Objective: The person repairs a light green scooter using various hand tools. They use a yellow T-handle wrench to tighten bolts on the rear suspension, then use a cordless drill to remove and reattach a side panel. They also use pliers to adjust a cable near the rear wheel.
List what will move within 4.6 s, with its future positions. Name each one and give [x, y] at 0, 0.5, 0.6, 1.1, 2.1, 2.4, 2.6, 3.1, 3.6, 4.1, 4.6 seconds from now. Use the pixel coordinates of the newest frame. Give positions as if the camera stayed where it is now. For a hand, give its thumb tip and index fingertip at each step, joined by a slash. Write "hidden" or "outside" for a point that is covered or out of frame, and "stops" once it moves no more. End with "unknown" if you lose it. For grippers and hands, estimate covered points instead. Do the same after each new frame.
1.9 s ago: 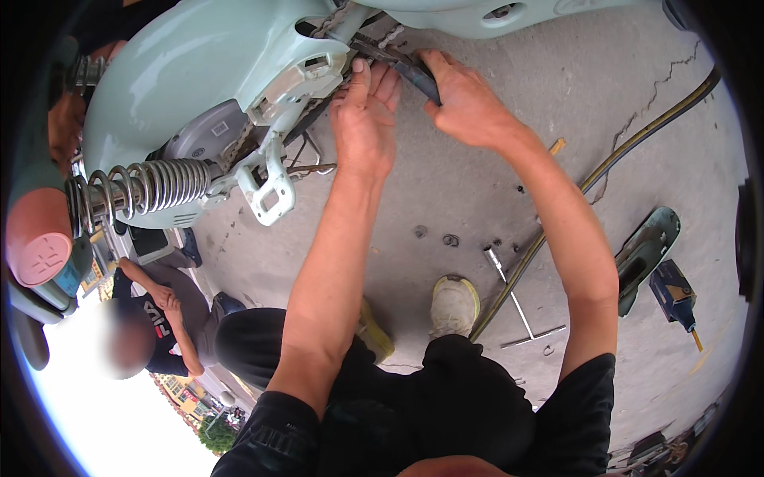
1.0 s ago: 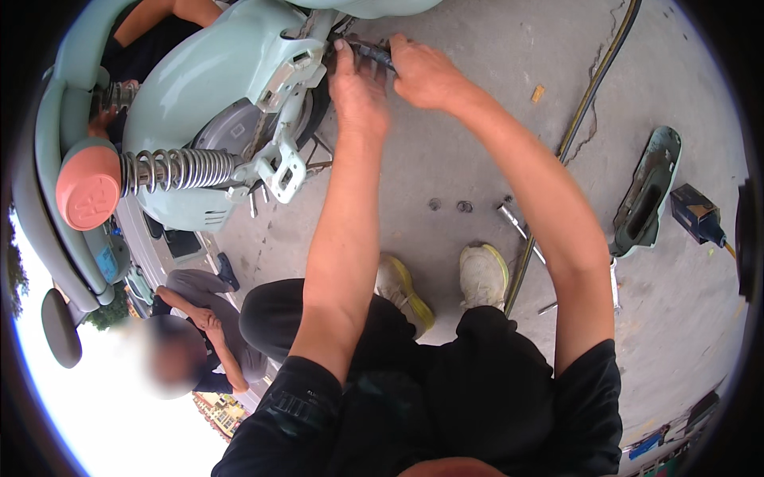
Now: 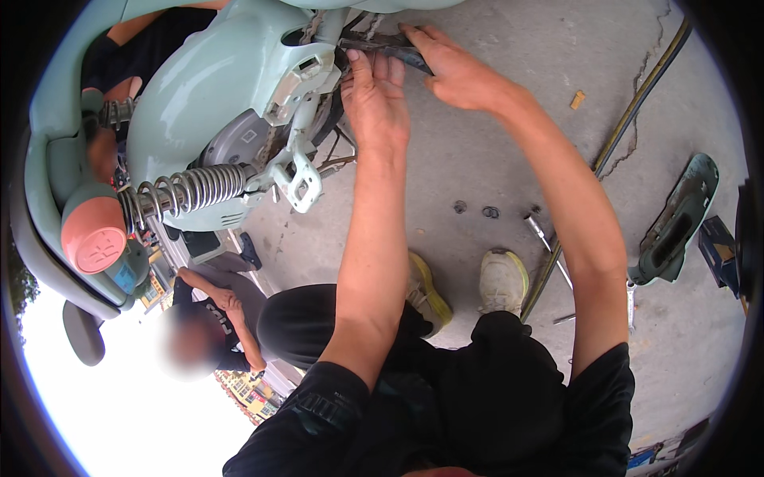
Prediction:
left hand: [350, 51]/[365, 46] [353, 53]/[365, 42] [354, 53]/[366, 41] [353, 54]/[369, 43] [390, 8]/[418, 24] [388, 10]/[419, 28] [429, 28]/[429, 37] [437, 42]/[423, 38] [441, 48]/[423, 38] [455, 51]/[427, 38] [450, 56]/[423, 39]
right hand: [433, 74]/[407, 27] [447, 64]/[418, 18] [443, 62]/[413, 18] [436, 60]/[417, 28] [441, 75]/[442, 33] [437, 91]/[432, 47] [439, 89]/[432, 55] [440, 96]/[433, 55] [434, 97]/[431, 47] [434, 96]/[420, 60] [440, 110]/[421, 53]

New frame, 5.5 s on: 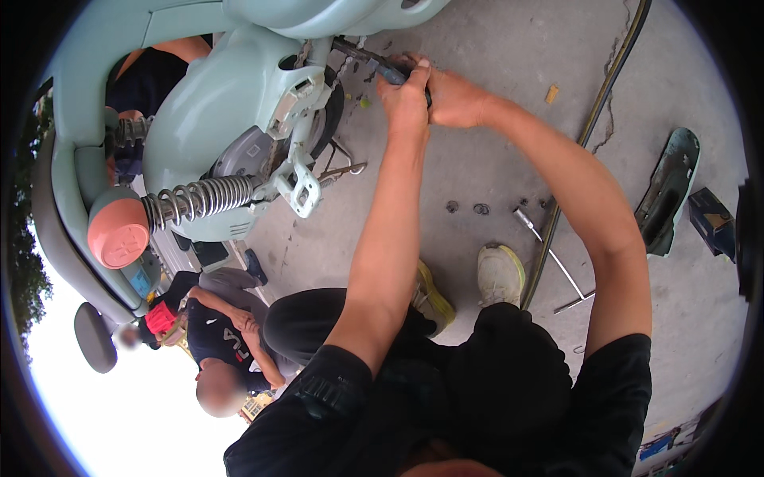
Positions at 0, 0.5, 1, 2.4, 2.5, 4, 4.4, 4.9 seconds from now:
black-handled cutting pliers: [387, 68] [389, 69] [390, 59] [481, 177] [477, 175] [478, 176] [483, 170] [475, 179]
rusty drive chain: [272, 154] [272, 154] [272, 154] [302, 186] [298, 188] [318, 259] [318, 259] [319, 238]
left hand: [428, 64]/[408, 60] [423, 59]/[412, 65] [429, 52]/[419, 60] [308, 181]/[310, 152] [305, 179]/[307, 156] [349, 337]/[349, 335] [314, 254]/[303, 256] [345, 263]/[332, 253]
right hand: [421, 112]/[408, 61] [422, 105]/[423, 72] [411, 93]/[418, 80] [478, 205]/[498, 199] [478, 205]/[499, 198] [484, 197]/[508, 184] [491, 194]/[513, 183] [487, 204]/[506, 191]

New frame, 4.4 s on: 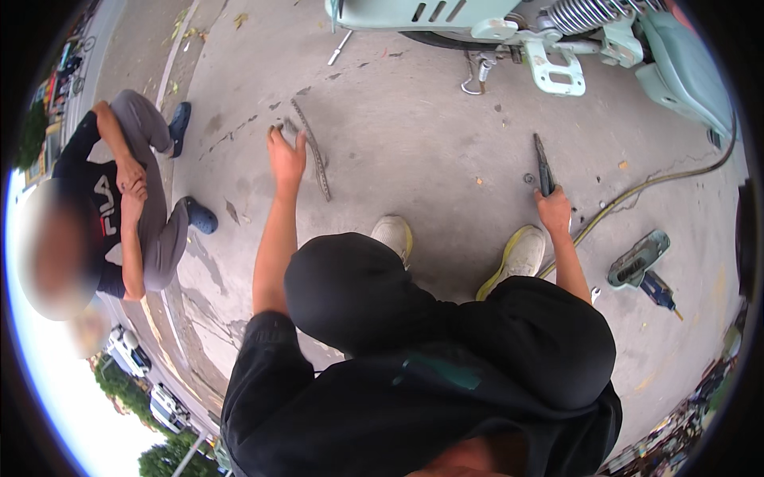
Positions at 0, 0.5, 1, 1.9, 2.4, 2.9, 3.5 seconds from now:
black-handled cutting pliers: [544, 171] [536, 172] [531, 176] [549, 155] stops
rusty drive chain: [314, 148] [311, 126] hidden hidden hidden hidden hidden
left hand: [305, 137]/[283, 132] [314, 173]/[305, 154] [335, 379]/[329, 369] [284, 7]/[299, 7] outside outside outside
right hand: [537, 191]/[551, 194] [531, 195]/[547, 196] [529, 198]/[544, 196] [567, 158]/[573, 157] [642, 118]/[651, 126] [631, 73]/[623, 75] [617, 38]/[611, 38]

